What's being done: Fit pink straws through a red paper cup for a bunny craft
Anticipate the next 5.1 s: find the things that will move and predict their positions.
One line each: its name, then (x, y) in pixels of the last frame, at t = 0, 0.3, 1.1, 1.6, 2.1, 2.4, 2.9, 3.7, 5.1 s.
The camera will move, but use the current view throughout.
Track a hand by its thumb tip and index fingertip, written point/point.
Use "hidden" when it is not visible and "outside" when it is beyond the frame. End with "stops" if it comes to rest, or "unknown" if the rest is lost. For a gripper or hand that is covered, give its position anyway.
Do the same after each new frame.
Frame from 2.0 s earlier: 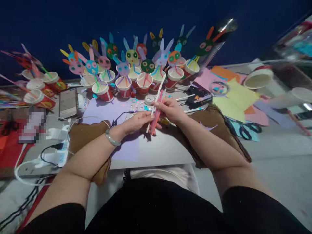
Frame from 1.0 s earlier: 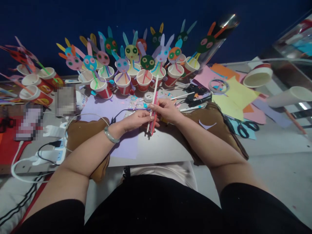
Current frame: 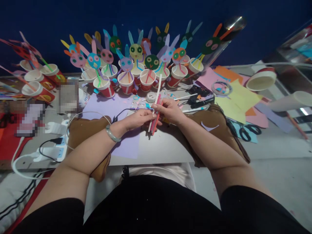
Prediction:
bunch of pink and white straws: (156, 109) (154, 110) (156, 111) (155, 114) (155, 115) (155, 116) (153, 115) (153, 115) (149, 114)
left hand: (160, 114)/(156, 121) (159, 113)/(158, 119) (158, 116)/(161, 116) (158, 112)/(157, 118) (158, 114)/(158, 118) (159, 116)/(159, 118) (157, 114)/(158, 115) (157, 114)/(158, 116) (156, 111)/(154, 113)
right hand: (151, 105)/(158, 109) (154, 101)/(153, 104) (157, 97)/(153, 100) (155, 102)/(153, 105) (154, 102)/(152, 106) (153, 105)/(152, 108) (152, 110)/(151, 104) (154, 102)/(158, 103) (170, 83)/(173, 86)

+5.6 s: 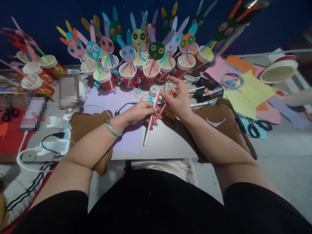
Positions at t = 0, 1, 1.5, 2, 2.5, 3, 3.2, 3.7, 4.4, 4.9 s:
bunch of pink and white straws: (155, 109) (154, 107) (151, 107) (149, 105) (148, 106) (156, 103) (160, 99) (163, 95) (155, 109) (154, 109)
left hand: (162, 109)/(161, 112) (159, 105)/(157, 108) (158, 102)/(157, 105) (155, 102)/(158, 103) (155, 101)/(157, 103) (146, 86)/(153, 94) (131, 77)/(141, 78) (157, 99)/(159, 91) (158, 111)/(155, 113) (155, 108)/(156, 111)
right hand: (159, 92)/(167, 79) (167, 86)/(171, 77) (154, 115)/(151, 115) (150, 117)/(144, 116) (153, 99)/(156, 95) (165, 86)/(164, 93) (167, 83)/(168, 93) (178, 76)/(172, 84) (152, 101)/(156, 106) (153, 98)/(148, 98)

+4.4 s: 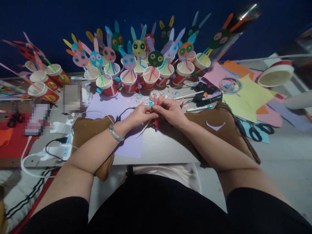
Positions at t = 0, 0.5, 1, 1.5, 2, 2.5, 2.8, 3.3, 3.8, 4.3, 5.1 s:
bunch of pink and white straws: (156, 114) (154, 114) (157, 113) (154, 117) stops
left hand: (159, 116)/(156, 118) (155, 112)/(157, 115) (158, 111)/(159, 115) (160, 116)/(161, 119) (161, 113)/(162, 118) (160, 113)/(161, 117) (161, 112)/(161, 117) (161, 111)/(161, 117) (162, 110)/(163, 116) (160, 108)/(162, 114) (160, 108)/(161, 112)
right hand: (152, 107)/(156, 110) (153, 103)/(149, 103) (156, 102)/(154, 88) (154, 104)/(151, 102) (153, 106)/(153, 103) (153, 108)/(149, 99) (156, 103)/(149, 102) (153, 107)/(152, 103) (158, 103)/(150, 104) (158, 103)/(151, 99) (155, 104)/(157, 106)

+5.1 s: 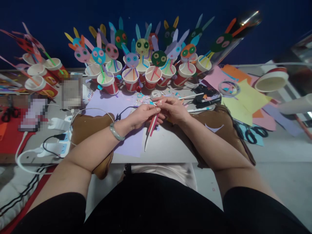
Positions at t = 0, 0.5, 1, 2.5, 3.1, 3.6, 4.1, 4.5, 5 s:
bunch of pink and white straws: (154, 118) (154, 118) (154, 120) (151, 106) (151, 110) (155, 116) stops
left hand: (161, 108)/(162, 112) (158, 108)/(161, 111) (161, 109)/(161, 113) (155, 94)/(157, 96) (157, 98)/(158, 101) (161, 106)/(163, 109) stops
right hand: (157, 103)/(158, 105) (156, 103)/(155, 104) (156, 103)/(156, 104) (149, 113)/(150, 121) (164, 99)/(161, 100) (171, 95)/(154, 96) (169, 95)/(154, 100) (173, 92)/(155, 95) (169, 95)/(155, 97)

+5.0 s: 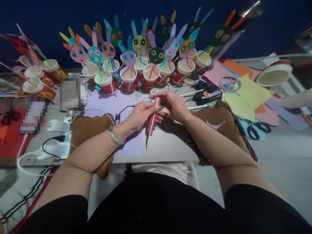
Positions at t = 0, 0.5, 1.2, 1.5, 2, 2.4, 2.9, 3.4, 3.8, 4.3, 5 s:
bunch of pink and white straws: (155, 115) (155, 117) (156, 117) (150, 112) (141, 107) (140, 109) (136, 104) (138, 105) stops
small roll of clear tape: (153, 93) (153, 93) (153, 93) (153, 93) (153, 93) (154, 94) (158, 92) (154, 98) stops
left hand: (160, 106)/(161, 109) (162, 107)/(162, 110) (164, 109)/(165, 113) (156, 104)/(157, 105) (145, 99)/(146, 97) (145, 100)/(147, 98) (145, 98)/(147, 95) (158, 93)/(149, 99) (155, 92)/(144, 101) (157, 94)/(147, 100) (154, 88)/(143, 101)
right hand: (167, 93)/(153, 96) (156, 101)/(158, 106) (156, 101)/(161, 107) (165, 85)/(161, 91) (165, 99)/(164, 99) (154, 96)/(155, 95) (156, 101)/(158, 97) (156, 107)/(152, 104) (160, 100)/(157, 91) (164, 98)/(160, 97) (163, 100)/(159, 99)

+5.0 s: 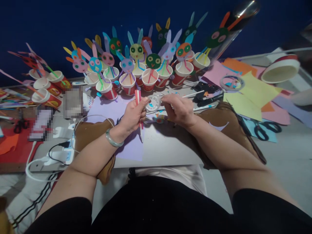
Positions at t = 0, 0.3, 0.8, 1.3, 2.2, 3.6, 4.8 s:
bunch of pink and white straws: (139, 110) (139, 109) (137, 109) (137, 117) (145, 115) (139, 112) (142, 112)
small roll of clear tape: (154, 103) (154, 102) (153, 111) (151, 120) (159, 115) (156, 104) (159, 103)
left hand: (151, 93)/(142, 105) (152, 92)/(143, 105) (154, 105)/(145, 109) (159, 112)/(147, 120) (162, 115)/(148, 118) (160, 111)/(147, 112) (155, 112)/(153, 114)
right hand: (162, 104)/(158, 103) (163, 104)/(156, 103) (160, 111)/(156, 111) (157, 115)/(155, 116) (158, 109)/(158, 111) (165, 101)/(167, 105) (173, 93)/(176, 94)

